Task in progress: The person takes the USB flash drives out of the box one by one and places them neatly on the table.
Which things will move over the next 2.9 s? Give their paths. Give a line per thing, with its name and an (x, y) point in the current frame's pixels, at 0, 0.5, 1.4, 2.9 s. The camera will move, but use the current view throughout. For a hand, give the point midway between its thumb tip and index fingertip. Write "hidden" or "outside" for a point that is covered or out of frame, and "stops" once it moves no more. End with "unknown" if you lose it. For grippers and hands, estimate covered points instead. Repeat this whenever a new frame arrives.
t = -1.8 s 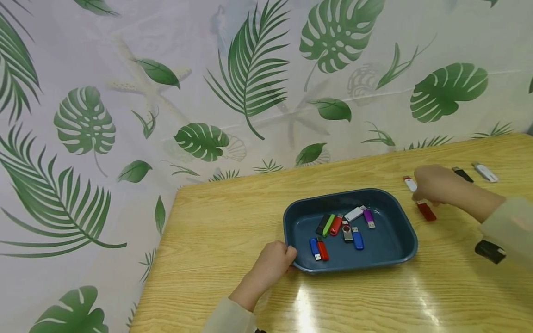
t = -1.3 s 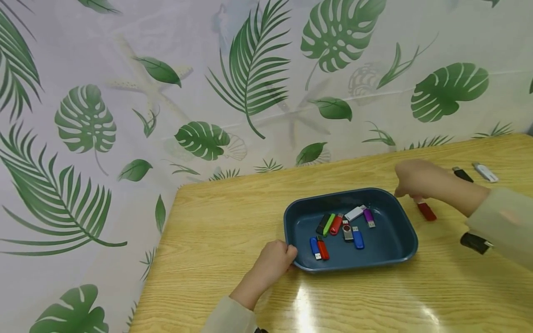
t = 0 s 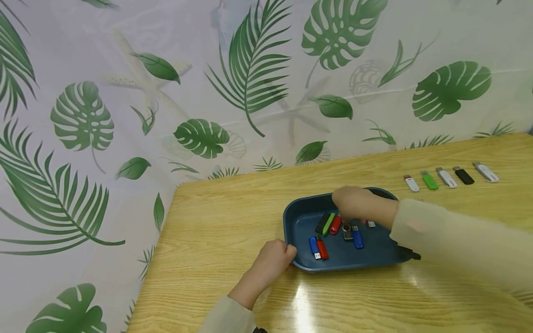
black and silver swivel USB flash drive: (347, 231) (347, 231) (348, 236) (360, 218)
right hand: (345, 213) (341, 221) (339, 227) (348, 208)

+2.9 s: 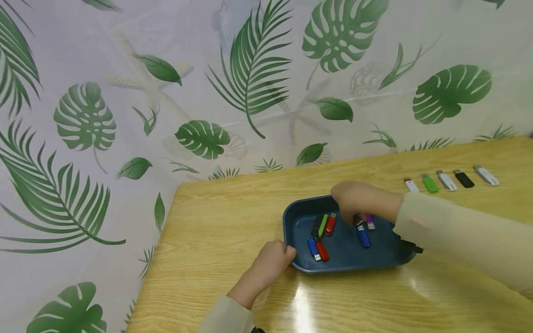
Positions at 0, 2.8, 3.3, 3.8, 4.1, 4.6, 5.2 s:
black and silver swivel USB flash drive: (359, 220) hidden hidden (445, 209) stops

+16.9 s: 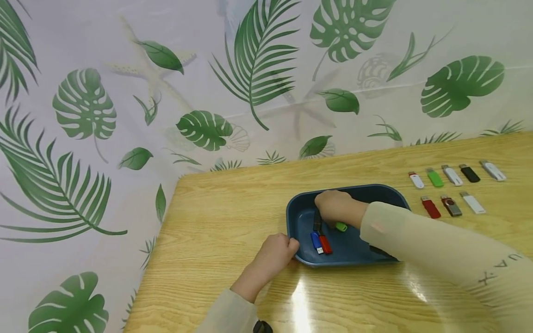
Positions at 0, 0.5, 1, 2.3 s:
lime green USB flash drive: (340, 226) (349, 222) (359, 218) (393, 199)
right hand: (331, 217) (338, 213) (348, 209) (390, 192)

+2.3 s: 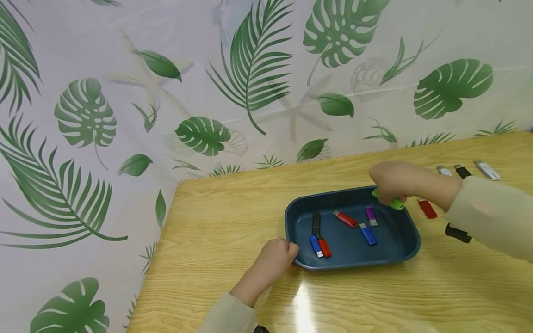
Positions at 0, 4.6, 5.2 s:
lime green USB flash drive: (389, 200) (489, 201) (489, 201)
right hand: (386, 193) (434, 183) (383, 192)

